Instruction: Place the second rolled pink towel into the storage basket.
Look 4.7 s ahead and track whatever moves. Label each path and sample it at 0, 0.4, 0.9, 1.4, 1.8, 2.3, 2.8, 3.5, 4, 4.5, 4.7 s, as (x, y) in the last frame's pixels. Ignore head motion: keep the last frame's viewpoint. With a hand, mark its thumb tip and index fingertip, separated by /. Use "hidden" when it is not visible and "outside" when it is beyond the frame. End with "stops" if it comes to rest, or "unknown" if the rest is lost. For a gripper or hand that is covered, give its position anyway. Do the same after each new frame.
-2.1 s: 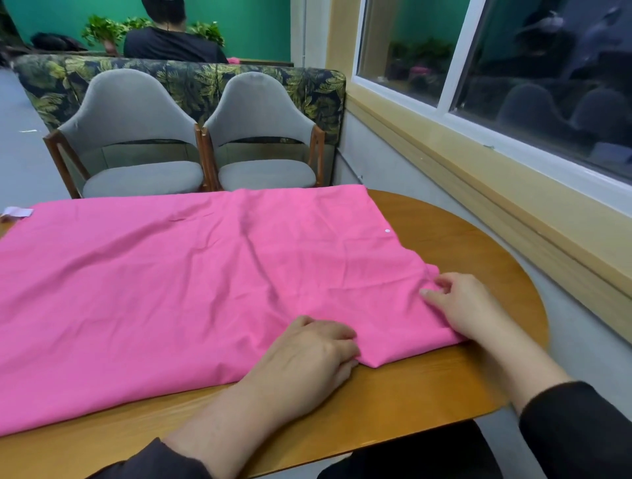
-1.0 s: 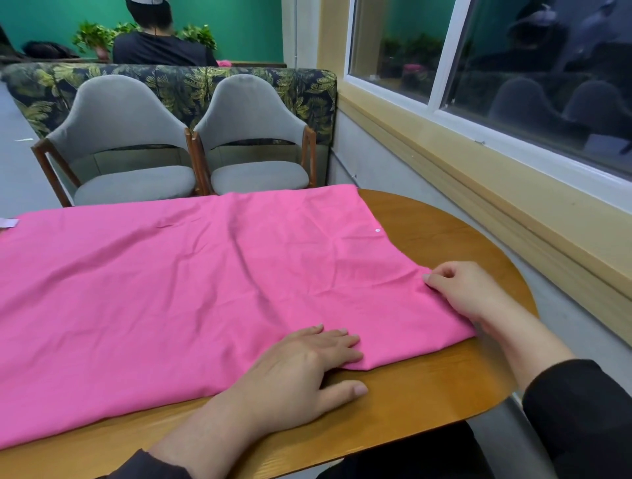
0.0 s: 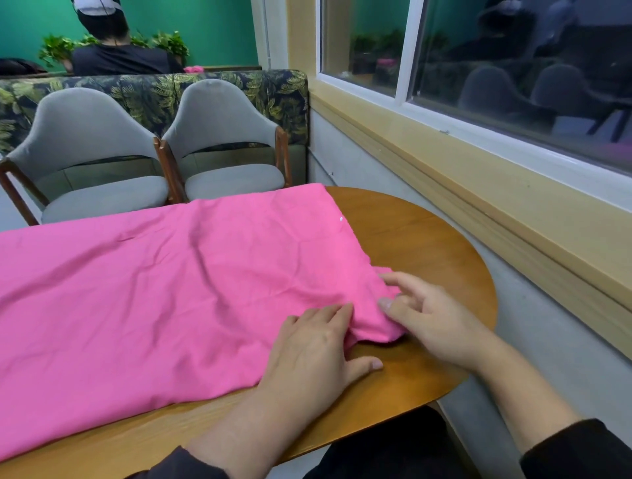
large pink towel: (183, 286) (187, 286) (179, 287) (165, 275) (167, 279) (164, 277) (165, 279) (166, 290) (158, 294) (141, 284) (141, 281)
left hand: (383, 361)/(353, 311) (328, 303)/(327, 315) (355, 366)/(334, 308) (291, 258)/(287, 265) (310, 312)/(307, 303) (306, 305)/(300, 290) (312, 308)/(288, 311) (327, 363)/(320, 374) (276, 369)/(278, 340) (227, 298)/(227, 304) (218, 300)/(212, 301)
right hand: (377, 301)/(366, 283) (376, 317)/(370, 314) (359, 337)/(357, 337) (347, 298)/(341, 294) (356, 275)/(339, 269) (352, 291)/(370, 312) (356, 278)/(358, 296) (378, 338)/(414, 333) (321, 347)/(321, 352) (228, 357)/(227, 349) (251, 327)/(255, 326)

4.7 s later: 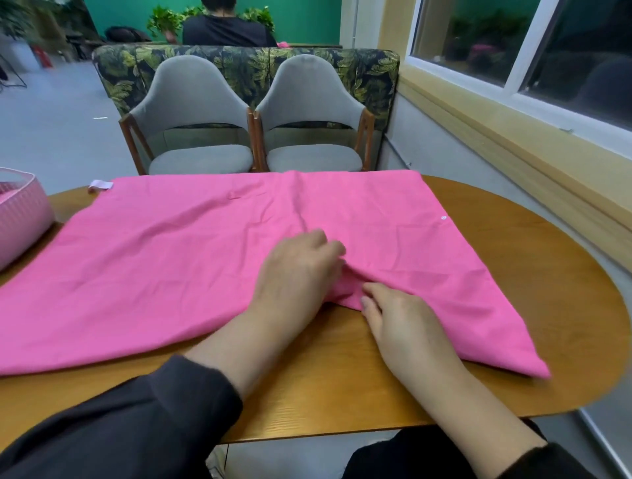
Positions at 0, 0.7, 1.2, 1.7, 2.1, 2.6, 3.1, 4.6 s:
large pink towel: (272, 235) (268, 238) (264, 243) (265, 244) (259, 248) (257, 251) (254, 254) (227, 260)
left hand: (339, 266)/(331, 266) (304, 293)/(296, 291) (298, 308)/(290, 308) (298, 313)/(288, 314) (280, 329)/(272, 332) (264, 338)/(268, 333) (275, 356)/(285, 338) (81, 380)/(119, 339)
right hand: (363, 298)/(363, 297) (358, 301)/(372, 305) (343, 328)/(345, 336) (341, 317)/(351, 320) (342, 363)/(356, 352) (340, 360)/(335, 326) (330, 355)/(331, 339) (182, 370)/(181, 369)

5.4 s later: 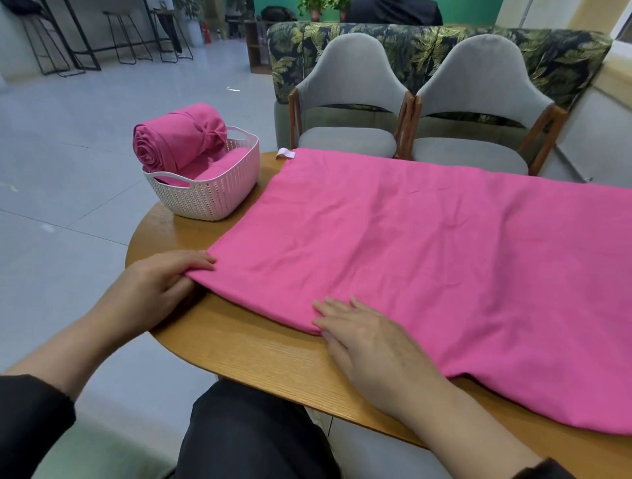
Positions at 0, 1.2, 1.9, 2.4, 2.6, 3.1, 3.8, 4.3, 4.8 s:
large pink towel: (459, 257) (535, 288) (562, 293) (561, 277) (554, 275) (492, 265) (464, 252) (482, 293) (512, 302)
left hand: (192, 278)/(212, 268) (497, 269)/(495, 265) (492, 270)/(494, 265) (495, 270)/(499, 266) (497, 267)/(498, 267) (440, 163)/(443, 175) (413, 206)/(411, 203) (421, 239)/(414, 238) (423, 168)/(421, 188)
right hand: (324, 331)/(309, 319) (586, 357)/(561, 346) outside outside outside (585, 218)/(559, 203) (523, 225)/(507, 222) (549, 277)/(528, 257) outside

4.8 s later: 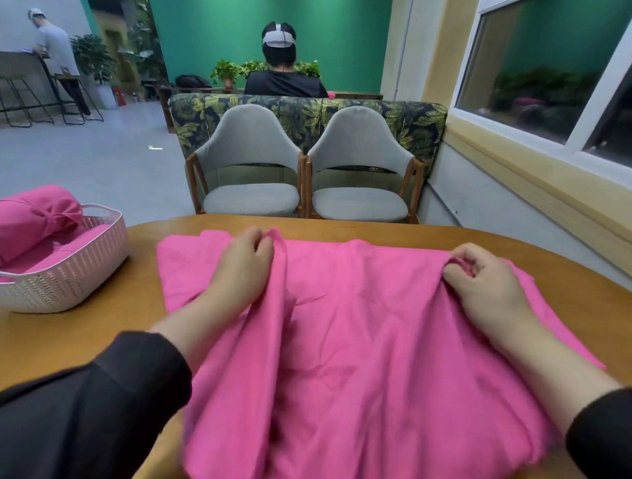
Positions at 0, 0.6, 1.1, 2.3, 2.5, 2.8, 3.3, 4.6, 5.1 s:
large pink towel: (351, 351) (364, 324) (369, 309) (372, 287) (369, 286) (340, 287) (321, 307) (307, 266) (303, 269)
left hand: (265, 236)/(266, 254) (391, 304)/(355, 299) (385, 239)/(376, 246) (486, 287)/(475, 266) (482, 287)/(473, 267) (412, 270)/(412, 269) (249, 265)/(238, 256) (187, 235)/(187, 246) (202, 236)/(191, 223)
right hand: (443, 268)/(440, 272) (465, 281)/(470, 286) (495, 270)/(500, 272) (521, 304)/(530, 315) (523, 301)/(538, 275) (434, 269)/(424, 262) (306, 257)/(303, 256) (244, 303)/(238, 297) (245, 302)/(240, 298)

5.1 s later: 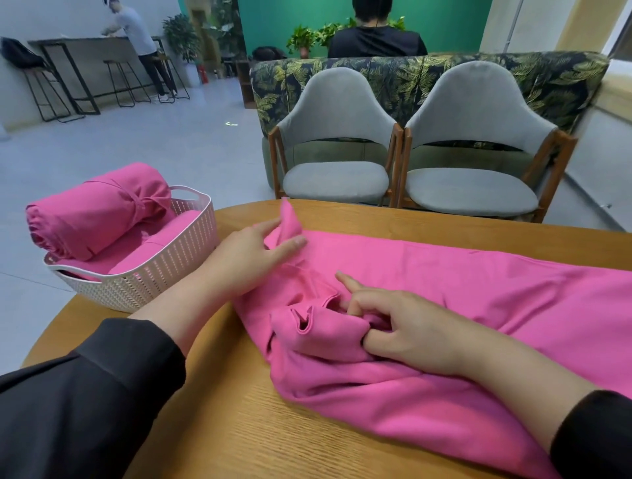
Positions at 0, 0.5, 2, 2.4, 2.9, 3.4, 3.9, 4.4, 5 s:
large pink towel: (454, 301) (453, 312) (362, 322) (338, 328) (332, 320) (337, 332) (411, 336) (439, 351) (464, 353)
left hand: (307, 237)/(288, 215) (244, 254)/(235, 262) (192, 294)/(191, 321) (202, 302)/(195, 315) (191, 286)/(189, 305) (187, 307)/(195, 305) (303, 231)/(315, 226) (330, 226)/(323, 231) (404, 239)/(392, 242)
right hand: (366, 339)/(362, 335) (361, 343)/(347, 333) (287, 197)/(299, 206) (270, 239)/(290, 249) (281, 220)/(291, 221) (280, 228)/(289, 219) (409, 248)/(397, 246) (490, 260)/(476, 257) (595, 271)/(579, 267)

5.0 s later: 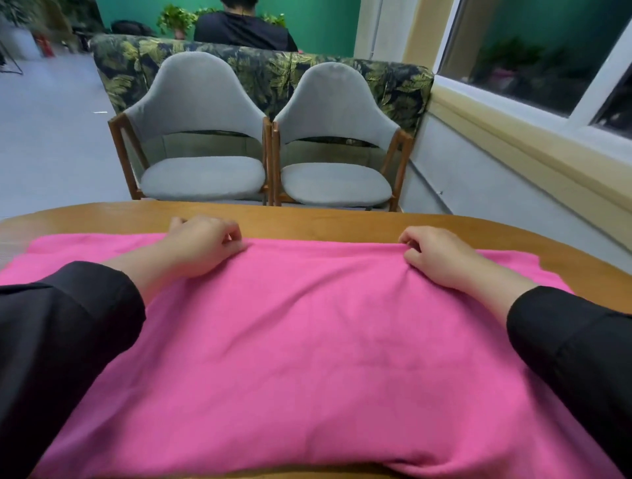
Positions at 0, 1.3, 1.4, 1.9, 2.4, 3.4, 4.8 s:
large pink towel: (311, 346) (335, 324) (342, 322) (361, 324) (374, 338) (367, 327) (379, 319)
left hand: (247, 237)/(237, 241) (512, 385)/(472, 328) (501, 376)/(472, 319) (546, 374)/(488, 345) (545, 458)/(487, 383) (526, 317)/(509, 295) (523, 313)/(488, 276)
right hand: (408, 250)/(398, 248) (522, 299)/(514, 288) (540, 288)/(533, 278) (548, 275)/(547, 261) outside (578, 305)/(562, 287) (613, 235)/(598, 231)

